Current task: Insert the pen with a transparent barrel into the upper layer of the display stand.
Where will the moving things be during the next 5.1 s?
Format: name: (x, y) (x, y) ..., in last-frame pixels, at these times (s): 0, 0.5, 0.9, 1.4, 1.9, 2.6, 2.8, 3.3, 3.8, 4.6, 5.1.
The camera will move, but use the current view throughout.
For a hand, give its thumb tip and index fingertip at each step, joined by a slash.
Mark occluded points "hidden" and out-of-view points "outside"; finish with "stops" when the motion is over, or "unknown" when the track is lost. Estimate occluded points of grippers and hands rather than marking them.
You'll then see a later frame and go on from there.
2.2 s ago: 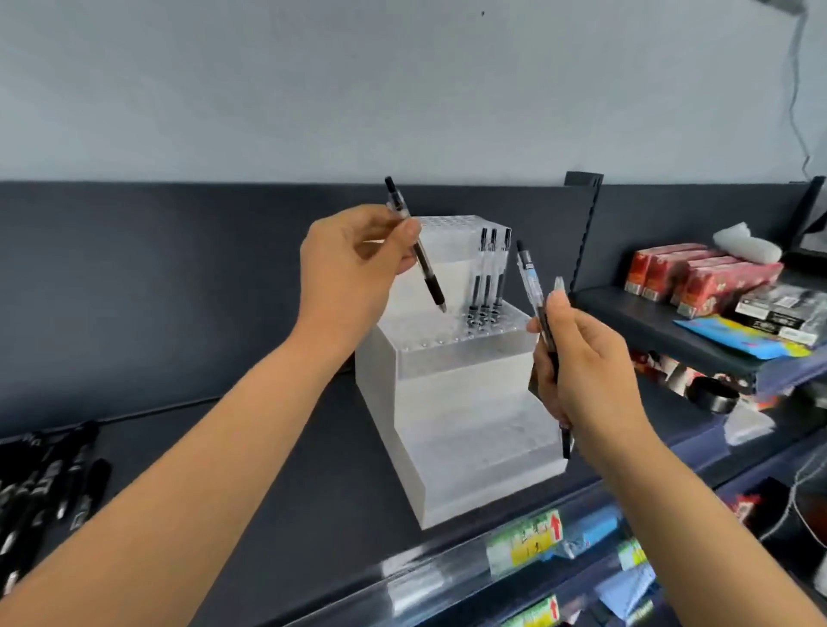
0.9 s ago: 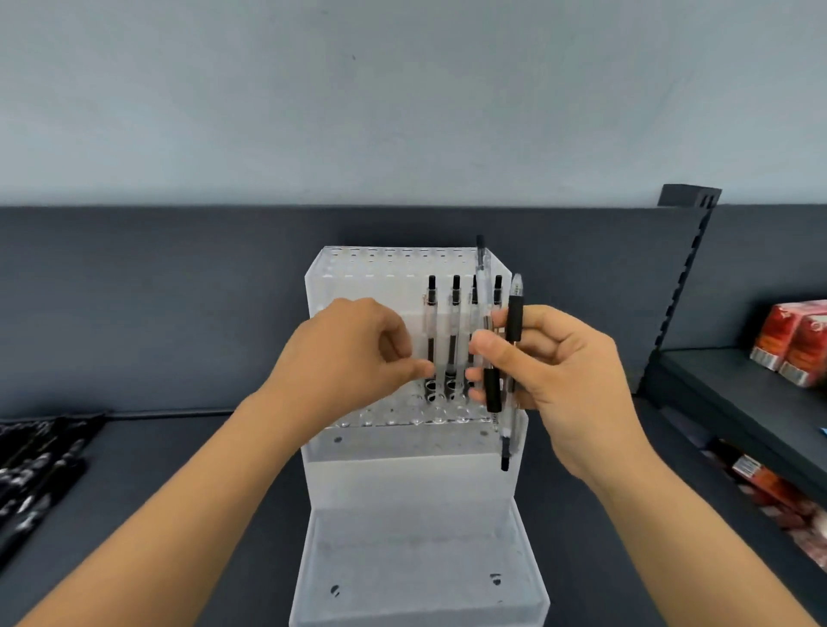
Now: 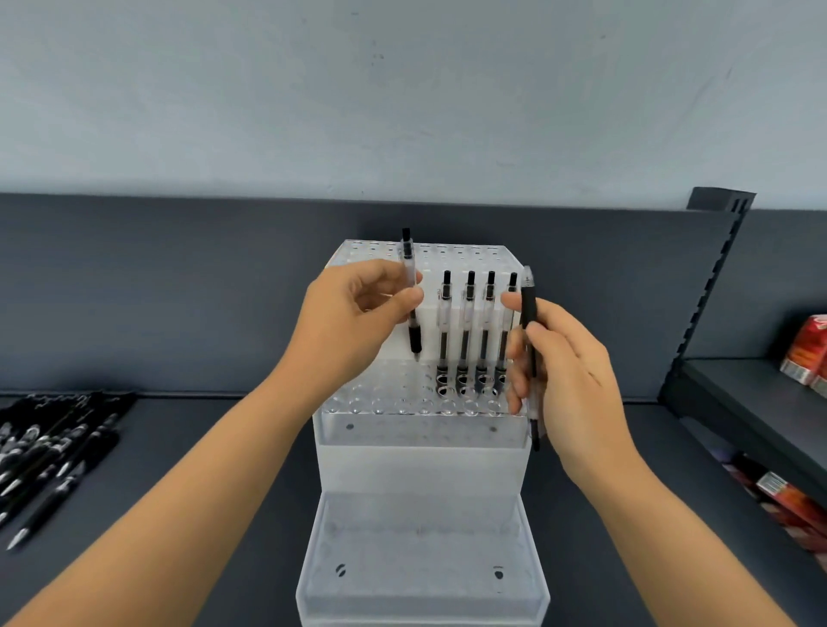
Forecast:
clear pen with black grip: (411, 293) (427, 330) stops
clear pen with black grip: (531, 358) (525, 356) (499, 292) (387, 267) (399, 322) (405, 330) stops
left hand: (414, 287)/(418, 277) (431, 334)/(431, 321) (457, 365)/(457, 325) (414, 327)/(413, 289) (413, 354)/(410, 358) (414, 344)/(403, 340) (406, 338)/(399, 336) (402, 337)/(398, 332) (401, 348)/(379, 336) outside outside
right hand: (530, 324)/(496, 298) (519, 322)/(512, 309) (470, 331)/(451, 336) (443, 327)/(432, 305) (446, 383)/(452, 365) (441, 408)/(452, 375) (439, 407)/(449, 375) (446, 416)/(451, 384) (451, 428)/(461, 389) outside outside

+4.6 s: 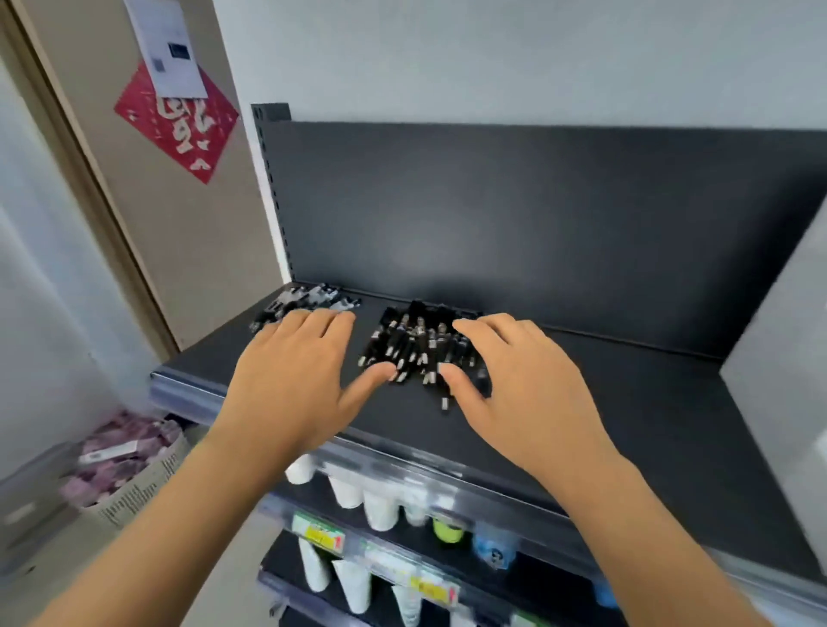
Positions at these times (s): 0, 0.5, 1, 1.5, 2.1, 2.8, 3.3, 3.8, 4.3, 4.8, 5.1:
clear pen with black grip: hidden hidden hidden hidden (349, 274) outside outside outside outside stops
clear pen with black grip: hidden hidden hidden hidden (343, 293) outside outside outside outside outside outside
clear pen with black grip: hidden hidden hidden hidden (345, 298) outside outside outside outside outside outside
left hand: (386, 362)/(339, 333) (281, 315)/(264, 309) (302, 272)/(303, 259) (306, 261)/(321, 243) (350, 278)/(360, 265) outside outside outside outside outside outside
right hand: (447, 367)/(459, 334) (310, 318)/(319, 300) (323, 305)/(348, 308) (335, 324)/(360, 322) (358, 258)/(356, 256) outside outside outside outside outside outside

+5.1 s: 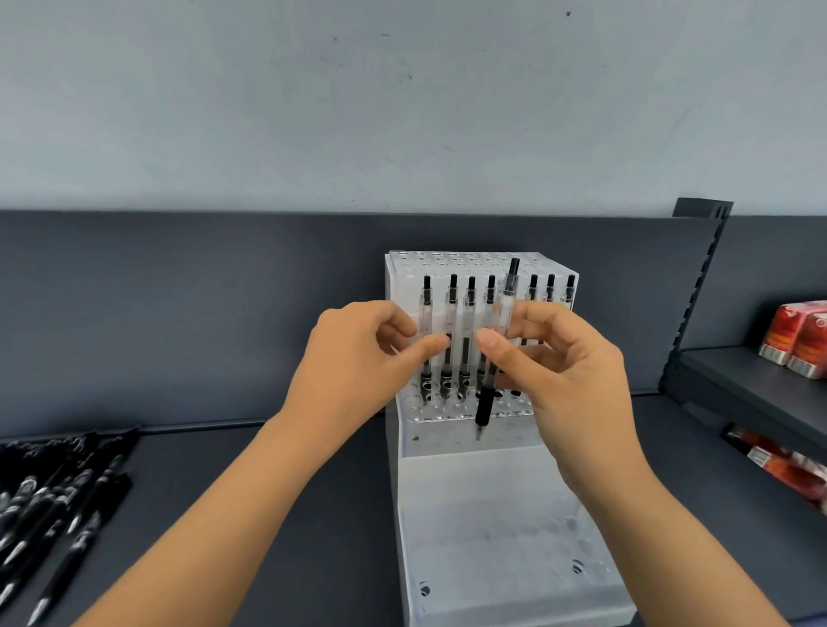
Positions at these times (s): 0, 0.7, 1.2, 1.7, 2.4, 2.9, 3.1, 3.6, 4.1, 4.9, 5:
clear pen with black grip: (498, 349) (407, 325) (406, 329) stops
left hand: (450, 338)/(420, 336) (421, 344)/(423, 325) (416, 354)/(416, 336) (376, 386)/(350, 357) outside outside outside outside outside outside outside
right hand: (484, 336)/(495, 314) (432, 392)/(445, 348) (429, 408)/(443, 359) (393, 433)/(411, 376) outside outside outside outside outside outside outside

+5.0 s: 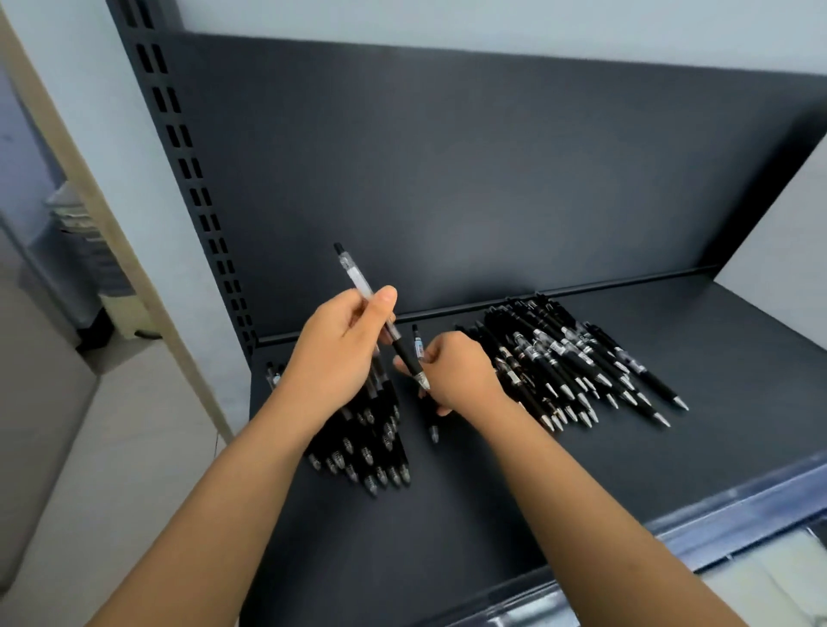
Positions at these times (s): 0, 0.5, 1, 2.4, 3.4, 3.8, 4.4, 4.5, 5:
clear pen with black grip: (381, 317) (343, 345) (486, 293) outside outside stops
clear pen with black grip: (425, 383) (397, 389) (522, 330) outside outside outside stops
clear pen with black grip: hidden hidden (538, 348) outside outside outside outside outside outside
left hand: (390, 284)/(389, 325) (352, 311)/(340, 311) (495, 284)/(492, 294) outside outside outside outside outside outside
right hand: (397, 357)/(427, 376) (382, 392)/(399, 379) (512, 314)/(508, 329) outside outside outside outside outside outside

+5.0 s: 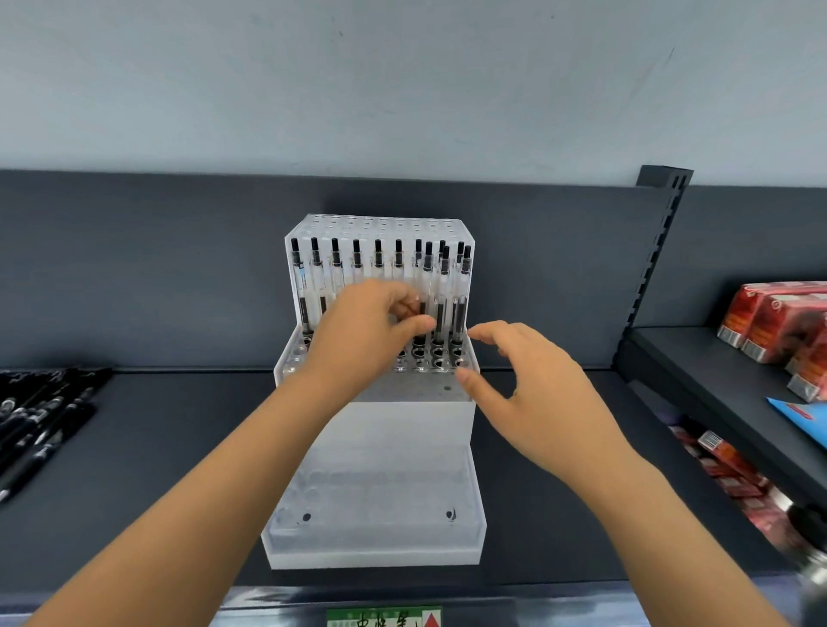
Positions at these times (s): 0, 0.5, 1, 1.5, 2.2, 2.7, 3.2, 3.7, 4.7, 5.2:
clear pen with black grip: hidden hidden hidden hidden hidden outside outside outside (345, 257) (407, 302)
clear pen with black grip: hidden hidden hidden hidden hidden outside outside outside (270, 375) (383, 310)
clear pen with black grip: hidden hidden hidden hidden hidden outside outside outside (394, 406) (457, 344)
left hand: (437, 316)/(423, 312) (415, 354)/(376, 335) outside outside outside outside outside outside (327, 245)/(335, 225) (406, 293)/(404, 297)
right hand: (456, 365)/(460, 320) (434, 397)/(443, 340) outside outside outside outside outside outside (370, 373)/(368, 359) (426, 323)/(428, 323)

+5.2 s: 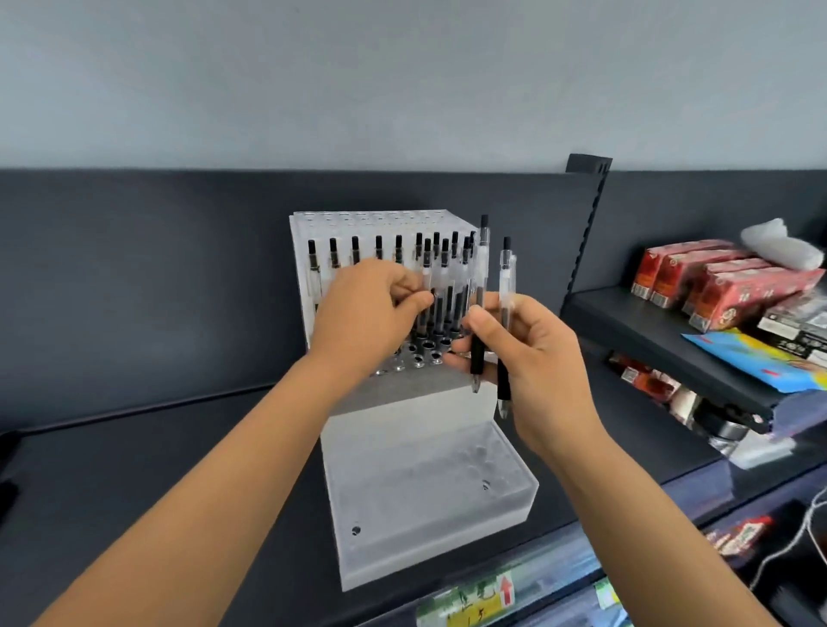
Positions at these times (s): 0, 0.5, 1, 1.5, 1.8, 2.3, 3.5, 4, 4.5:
clear pen with black grip: (479, 304) (467, 288) (421, 291) (446, 297) (446, 297) (446, 297) hidden hidden hidden
clear pen with black grip: (505, 327) (485, 299) (500, 281) (460, 302) (394, 254) (389, 299) hidden hidden hidden
left hand: (433, 286)/(426, 290) (461, 258)/(462, 265) (425, 279)/(408, 281) (447, 263)/(431, 259) (405, 229)/(396, 223) (414, 291)/(392, 289) outside outside outside
right hand: (474, 312)/(469, 312) (456, 309)/(449, 308) (494, 279)/(478, 278) (449, 309)/(447, 287) (449, 309)/(452, 278) (435, 364)/(425, 332) outside outside outside

